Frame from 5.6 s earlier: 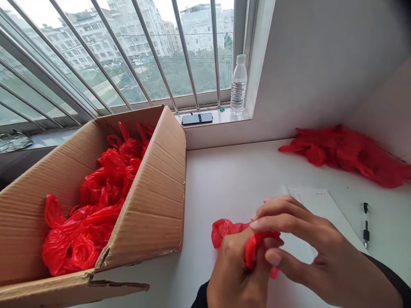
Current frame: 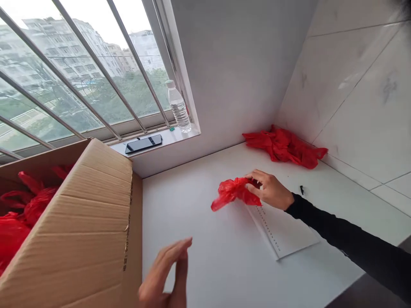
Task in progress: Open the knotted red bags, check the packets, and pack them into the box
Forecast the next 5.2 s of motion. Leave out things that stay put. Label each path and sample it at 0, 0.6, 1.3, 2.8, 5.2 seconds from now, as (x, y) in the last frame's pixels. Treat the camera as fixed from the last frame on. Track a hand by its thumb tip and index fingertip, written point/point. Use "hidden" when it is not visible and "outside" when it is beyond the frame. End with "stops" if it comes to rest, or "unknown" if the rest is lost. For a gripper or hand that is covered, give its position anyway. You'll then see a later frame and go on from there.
red plastic bag of packets: (236, 192) (230, 252) (229, 249) (225, 249) outside
right hand: (247, 184)/(243, 182) (253, 243)/(243, 229) (260, 235)/(259, 238) (235, 250)/(230, 246) (219, 306)/(197, 277)

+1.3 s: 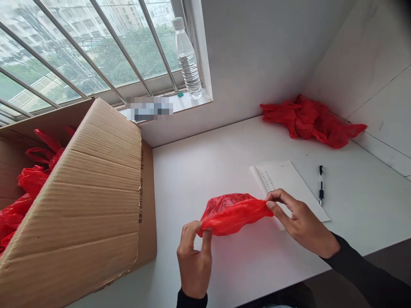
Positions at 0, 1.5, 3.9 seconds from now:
red plastic bag of packets: (234, 214) (231, 214) (218, 281)
left hand: (209, 229)/(213, 226) (209, 244)/(206, 231) (233, 255)/(251, 268)
right hand: (268, 205)/(266, 207) (239, 215)/(234, 212) (227, 260)/(204, 234)

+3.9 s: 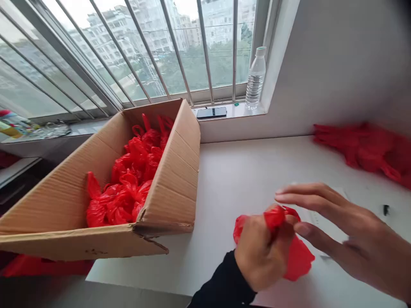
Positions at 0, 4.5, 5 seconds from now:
red plastic bag of packets: hidden (329, 126) (338, 121)
right hand: (292, 226)/(274, 203) (332, 125)/(340, 119) (344, 115)/(352, 111)

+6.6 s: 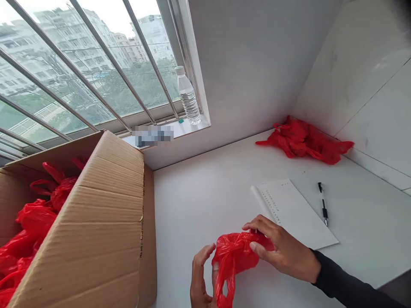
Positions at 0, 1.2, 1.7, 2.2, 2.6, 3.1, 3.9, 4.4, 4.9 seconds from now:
red plastic bag of packets: (236, 257) (235, 249) (234, 249) (231, 255) (239, 259) (245, 257) (251, 257) (253, 261) (256, 266)
left hand: (216, 263)/(215, 249) (219, 250)/(214, 242) (206, 259)/(204, 249) (214, 257)/(209, 259) (224, 263)/(219, 255) (218, 257)/(221, 253) (220, 262)/(224, 269) (223, 266)/(226, 272) (231, 269)/(232, 270)
right hand: (253, 243)/(244, 234) (258, 229)/(257, 227) (283, 238)/(282, 209) (246, 251)/(255, 260) (248, 261)/(257, 266) (273, 262)/(255, 256) (247, 252)/(240, 251) (269, 243)/(259, 244) (258, 257)/(252, 257)

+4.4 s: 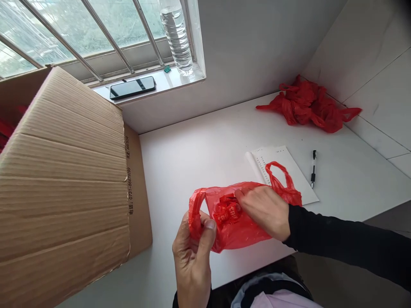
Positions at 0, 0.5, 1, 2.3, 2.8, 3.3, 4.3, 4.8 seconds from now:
red plastic bag of packets: (239, 216) (241, 220) (242, 221) (242, 224) (245, 224) (249, 221) (243, 226) (242, 224)
left hand: (209, 221)/(212, 226) (217, 224)/(218, 224) (218, 224)/(217, 223) (217, 228)/(217, 230) (220, 231)/(220, 234) (220, 229)/(222, 234) (222, 233)/(222, 234) (221, 230)/(222, 234)
right hand: (254, 201)/(245, 202) (242, 213)/(236, 213) (245, 207)/(236, 203) (250, 214)/(246, 217) (252, 211)/(243, 209) (262, 205)/(259, 213) (242, 225)/(235, 222) (238, 217)/(234, 216)

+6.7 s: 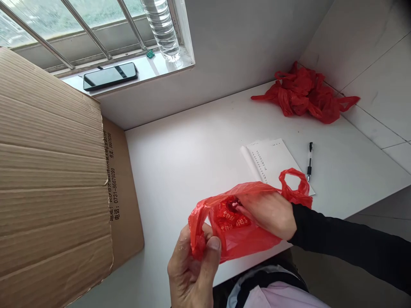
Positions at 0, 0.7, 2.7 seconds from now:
left hand: (215, 238)/(213, 233) (214, 242)/(213, 238) (220, 246)/(216, 242)

